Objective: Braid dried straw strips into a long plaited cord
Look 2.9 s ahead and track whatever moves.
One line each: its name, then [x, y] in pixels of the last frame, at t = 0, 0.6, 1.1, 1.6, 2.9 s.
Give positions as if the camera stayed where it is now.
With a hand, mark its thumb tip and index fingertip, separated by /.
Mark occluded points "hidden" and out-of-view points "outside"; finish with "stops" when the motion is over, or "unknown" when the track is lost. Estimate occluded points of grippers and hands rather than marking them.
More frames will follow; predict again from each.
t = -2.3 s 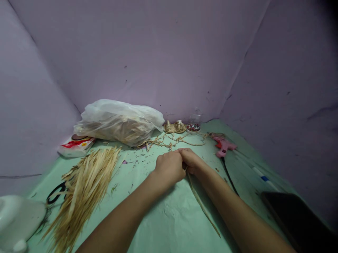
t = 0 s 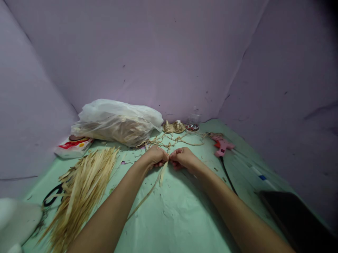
left hand: [167, 160]/[166, 160] [174, 165]/[171, 163] [170, 157]/[172, 159] stops
right hand: [170, 159]/[171, 159] [172, 159]/[172, 159] [170, 158]/[170, 158] [174, 159]/[173, 159] [177, 160]/[178, 162]

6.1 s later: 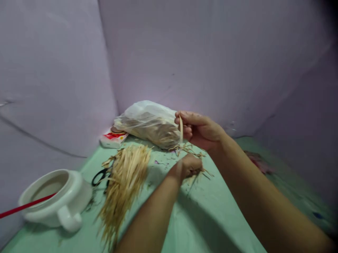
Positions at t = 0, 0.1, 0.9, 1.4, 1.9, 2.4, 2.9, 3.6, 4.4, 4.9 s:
long dried straw strip: [181, 144] [231, 178] [211, 208] [210, 207] [227, 213] [229, 192] [235, 195] [233, 198] [240, 206] [231, 204]
right hand: [178, 118]/[176, 120] [201, 136]/[198, 138] [208, 169]/[210, 170] [210, 169]/[213, 169] [221, 170]/[216, 169] [210, 169]/[206, 168] [209, 171]/[209, 169] [209, 171]/[210, 172] [211, 169]/[211, 169] [210, 168]/[208, 170]

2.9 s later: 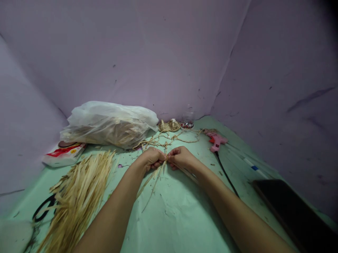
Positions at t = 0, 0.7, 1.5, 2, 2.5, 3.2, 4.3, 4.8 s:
long dried straw strip: [190, 176] [189, 180] [194, 185] [189, 185] [178, 198] [155, 200] [157, 203] [151, 195]
right hand: [168, 161]/[168, 159] [169, 160]/[169, 161] [170, 158]/[169, 158] [170, 157]/[169, 160] [167, 161]/[168, 163] [172, 155]/[170, 155] [168, 158]/[170, 158] [169, 156]/[170, 156]

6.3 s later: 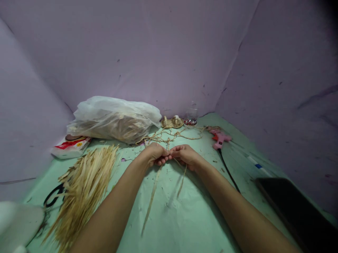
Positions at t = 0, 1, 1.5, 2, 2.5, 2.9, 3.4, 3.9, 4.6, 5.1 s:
long dried straw strip: [153, 194] [163, 199] [162, 199] hidden hidden hidden hidden hidden hidden hidden
left hand: [170, 155]/[171, 158] [169, 157]/[166, 158] [168, 158]/[168, 159] [171, 164]/[170, 166] [171, 157]/[174, 158] [170, 159]/[170, 161] [171, 160]/[170, 161] [169, 160]/[168, 160] [169, 161]/[168, 161] [166, 161]/[166, 162]
right hand: [170, 155]/[169, 155] [173, 164]/[175, 165] [168, 157]/[170, 157] [171, 158]/[171, 157] [171, 157]/[171, 156] [174, 160]/[172, 160] [175, 159]/[175, 160] [172, 162]/[172, 163] [171, 160]/[170, 160] [171, 159]/[171, 161]

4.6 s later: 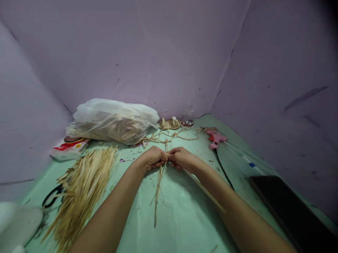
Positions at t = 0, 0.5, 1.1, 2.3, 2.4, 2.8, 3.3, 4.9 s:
left hand: [166, 161]/[165, 161] [163, 161]/[163, 162] [164, 173]/[163, 175] unknown
right hand: [168, 160]/[167, 160] [168, 159]/[168, 161] [170, 160]/[170, 160] [167, 164]/[167, 166] [168, 165]/[166, 167] [170, 156]/[169, 157] [166, 160]/[167, 160] [168, 160]/[168, 162]

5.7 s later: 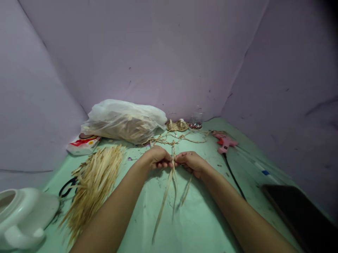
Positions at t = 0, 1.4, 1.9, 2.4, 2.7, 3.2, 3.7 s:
left hand: [172, 161]/[174, 164] [172, 162]/[172, 162] [181, 166]/[179, 160] unknown

